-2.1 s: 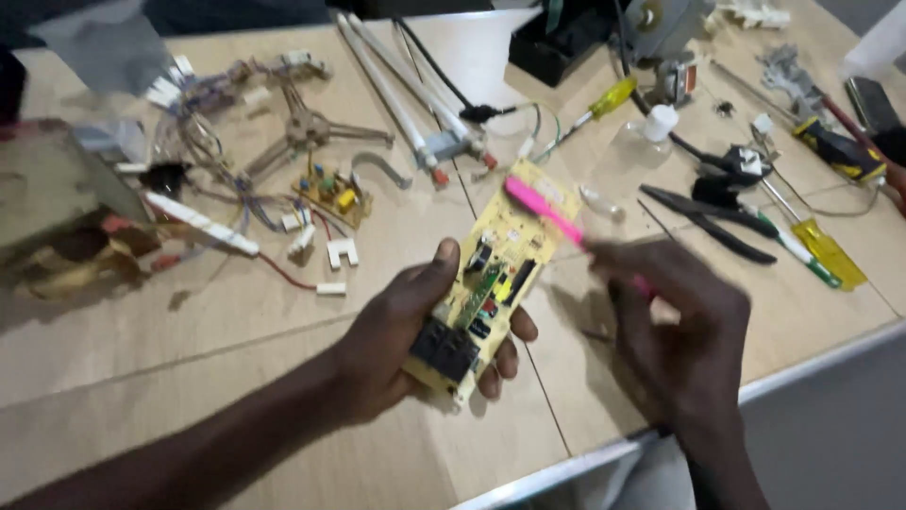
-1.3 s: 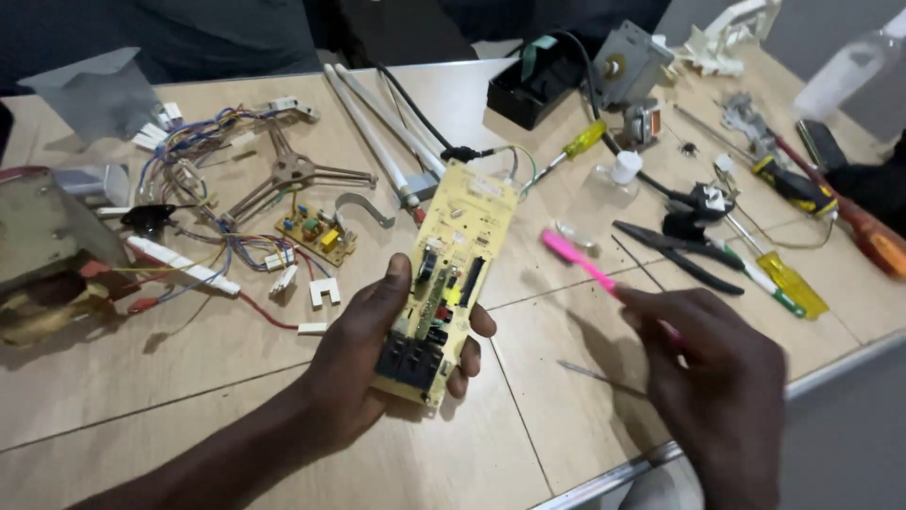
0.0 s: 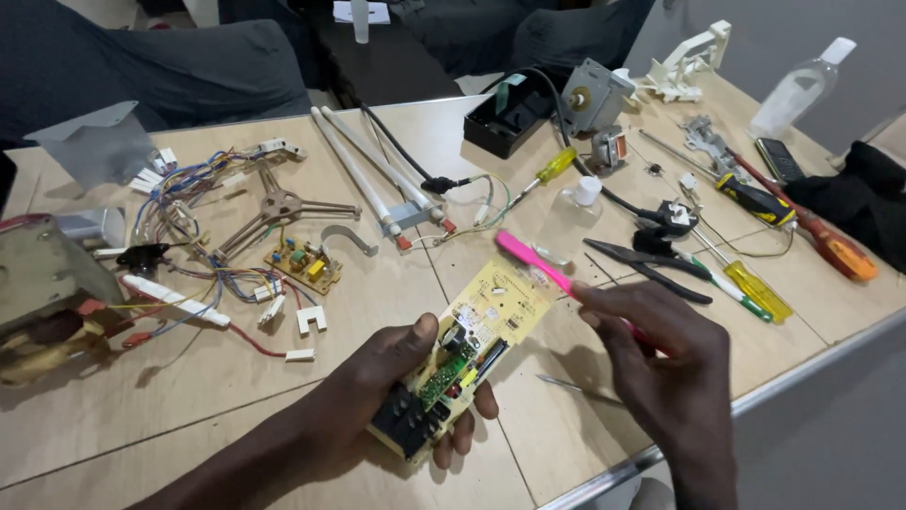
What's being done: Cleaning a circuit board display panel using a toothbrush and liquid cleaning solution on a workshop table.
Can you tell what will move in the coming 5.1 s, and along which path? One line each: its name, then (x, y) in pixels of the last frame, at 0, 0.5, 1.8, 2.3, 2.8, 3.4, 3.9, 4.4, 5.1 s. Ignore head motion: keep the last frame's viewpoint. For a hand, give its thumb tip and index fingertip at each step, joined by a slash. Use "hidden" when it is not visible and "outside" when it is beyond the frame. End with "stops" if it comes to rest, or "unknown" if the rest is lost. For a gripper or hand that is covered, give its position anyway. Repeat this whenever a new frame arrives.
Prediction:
yellow circuit board: (462, 358) (460, 368) (445, 328) (456, 333) (449, 328) (426, 306) (411, 285) (420, 301) (421, 321)
pink toothbrush: (575, 290) (554, 291) (523, 342) (542, 335) (599, 344) (466, 382) (522, 412) (436, 430) (473, 399)
left hand: (432, 312)/(491, 377) (436, 320)/(496, 380) (407, 292)/(488, 358) (417, 309)/(499, 374) (407, 296)/(491, 355) (418, 303)/(471, 307) (390, 280)/(456, 308) (387, 321)/(414, 277) (388, 314)/(453, 303)
right hand: (594, 314)/(575, 286) (577, 316)/(556, 290) (534, 366)/(521, 334) (563, 357)/(552, 336) (614, 361)/(603, 339) (467, 410)/(454, 399) (530, 445)/(525, 428) (457, 417)/(448, 412) (481, 444)/(480, 421)

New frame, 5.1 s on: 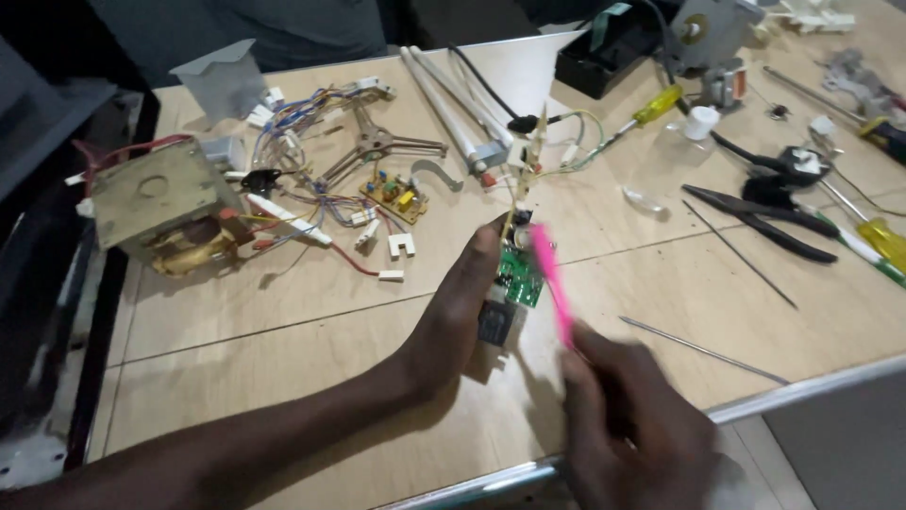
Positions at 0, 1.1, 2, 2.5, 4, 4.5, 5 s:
yellow circuit board: (517, 241) (465, 184) (477, 221) (525, 252) (508, 243) (529, 253) (535, 253)
pink toothbrush: (563, 317) (531, 405) (509, 426) (622, 337) (642, 303) stops
small clear bottle with white cap: (671, 162) (671, 162) (671, 162) (671, 162) (671, 162) (754, 169) (748, 194)
left hand: (488, 229)/(547, 228) (435, 203)/(437, 170) (448, 204)/(496, 233) (501, 226)/(571, 241) (485, 220)/(561, 248) (538, 271)/(549, 246) (542, 281)/(548, 236)
right hand: (570, 358)/(569, 338) (583, 432)/(579, 407) (557, 414)/(538, 394) (642, 372)/(626, 351) (674, 185)/(740, 131) (726, 176)/(743, 153) (724, 203)/(726, 175)

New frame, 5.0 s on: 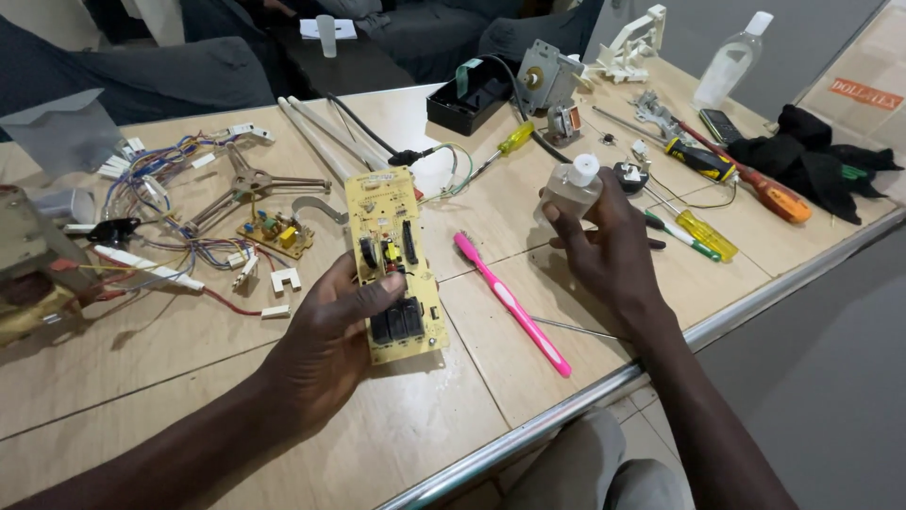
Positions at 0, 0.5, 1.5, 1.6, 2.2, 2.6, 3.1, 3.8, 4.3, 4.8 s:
yellow circuit board: (395, 264) (407, 266) (412, 267) (410, 265) (402, 274) (401, 274) (405, 274) (411, 273) stops
small clear bottle with white cap: (568, 197) (567, 201) (565, 204) (566, 202) (502, 266) (484, 276) (551, 214) (570, 215) stops
left hand: (397, 285)/(410, 249) (407, 294)/(424, 259) (407, 289)/(425, 266) (405, 279)/(422, 262) (392, 278)/(418, 256) (392, 276)/(418, 251) (394, 276)/(417, 260) (397, 275)/(418, 258) (397, 276)/(422, 258) (400, 277)/(427, 263)
right hand: (548, 204)/(549, 183) (550, 213)/(563, 185) (547, 219)/(559, 188) (549, 217)/(561, 184) (506, 281)/(493, 242) (492, 284)/(474, 243) (538, 229)/(543, 197) (564, 293)/(566, 287) (522, 326)/(519, 293) (525, 330)/(516, 299)

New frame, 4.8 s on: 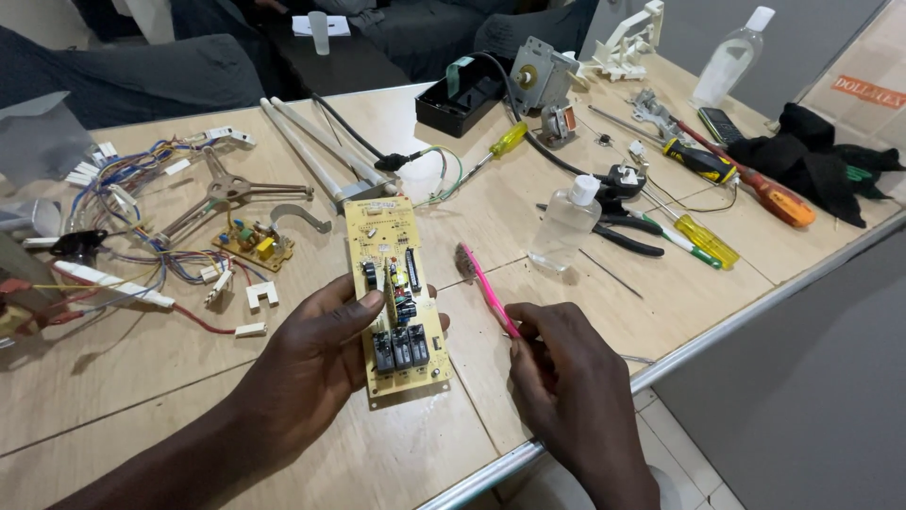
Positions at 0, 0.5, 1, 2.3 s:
right hand: (517, 349)/(508, 315) (519, 350)/(507, 319) (533, 363)/(513, 336) (531, 356)/(521, 341)

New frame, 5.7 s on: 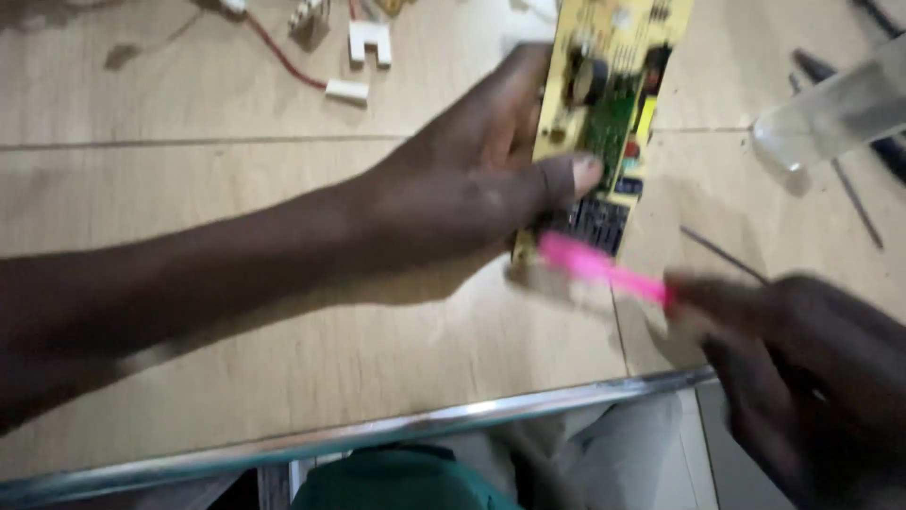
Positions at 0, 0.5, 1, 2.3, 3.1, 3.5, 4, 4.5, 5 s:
yellow circuit board: (606, 106) (622, 70) (621, 54) (631, 46) (625, 80) (651, 77) (666, 78) (642, 89) (635, 100)
pink toothbrush: hidden (663, 297) (702, 270) (779, 321) (757, 291) (694, 278) (690, 286) (643, 295) (733, 324)
left hand: (605, 170)/(626, 80) (613, 142)/(631, 63) (624, 121)/(653, 41) (633, 116)/(651, 36) (602, 167)/(633, 68) (652, 152)/(682, 35) (674, 155)/(695, 33) (637, 173)/(655, 85) (640, 165)/(666, 86)

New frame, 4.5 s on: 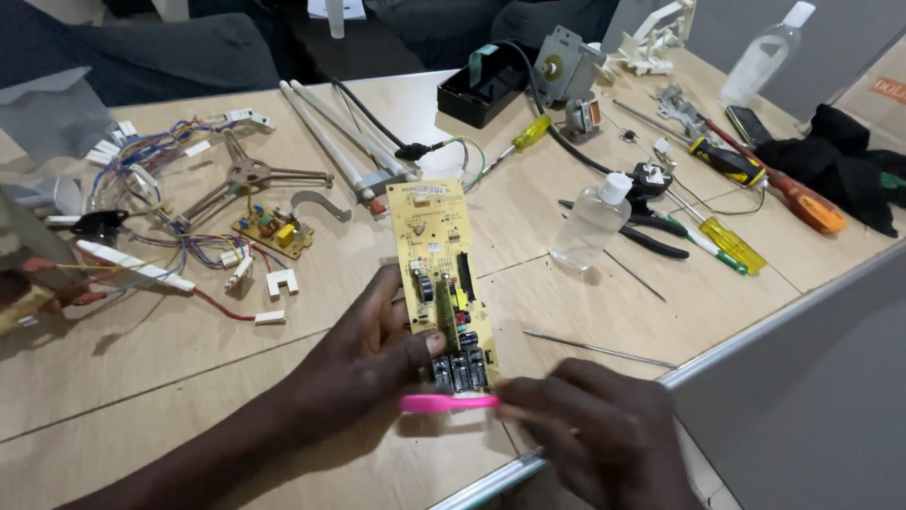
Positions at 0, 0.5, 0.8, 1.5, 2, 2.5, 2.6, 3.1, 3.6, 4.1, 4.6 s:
yellow circuit board: (442, 290) (441, 296) (441, 298) (433, 295) (419, 278) (434, 280) (432, 283) (445, 278) (444, 281) (447, 296) (440, 279)
pink toothbrush: (500, 402) (558, 403) (544, 394) (649, 398) (519, 417) (498, 415) (488, 396) (491, 390) (492, 382) (532, 374) (561, 441)
left hand: (449, 338)/(455, 281) (448, 334)/(463, 278) (446, 338)/(458, 273) (426, 329)/(439, 284) (434, 368)/(432, 276) (456, 374)/(439, 258) (458, 372)/(437, 261) (459, 376)/(457, 266) (462, 382)/(458, 288) (459, 392)/(458, 284) (455, 373)/(453, 279)
right hand: (517, 409)/(504, 390) (560, 415)/(562, 397) (543, 405)/(540, 398) (667, 402)/(657, 377) (540, 445)/(521, 417) (517, 465)/(513, 439) (513, 464)/(497, 408) (509, 432)/(492, 394) (512, 425)/(494, 392) (557, 400)/(530, 358) (592, 465)/(561, 422)

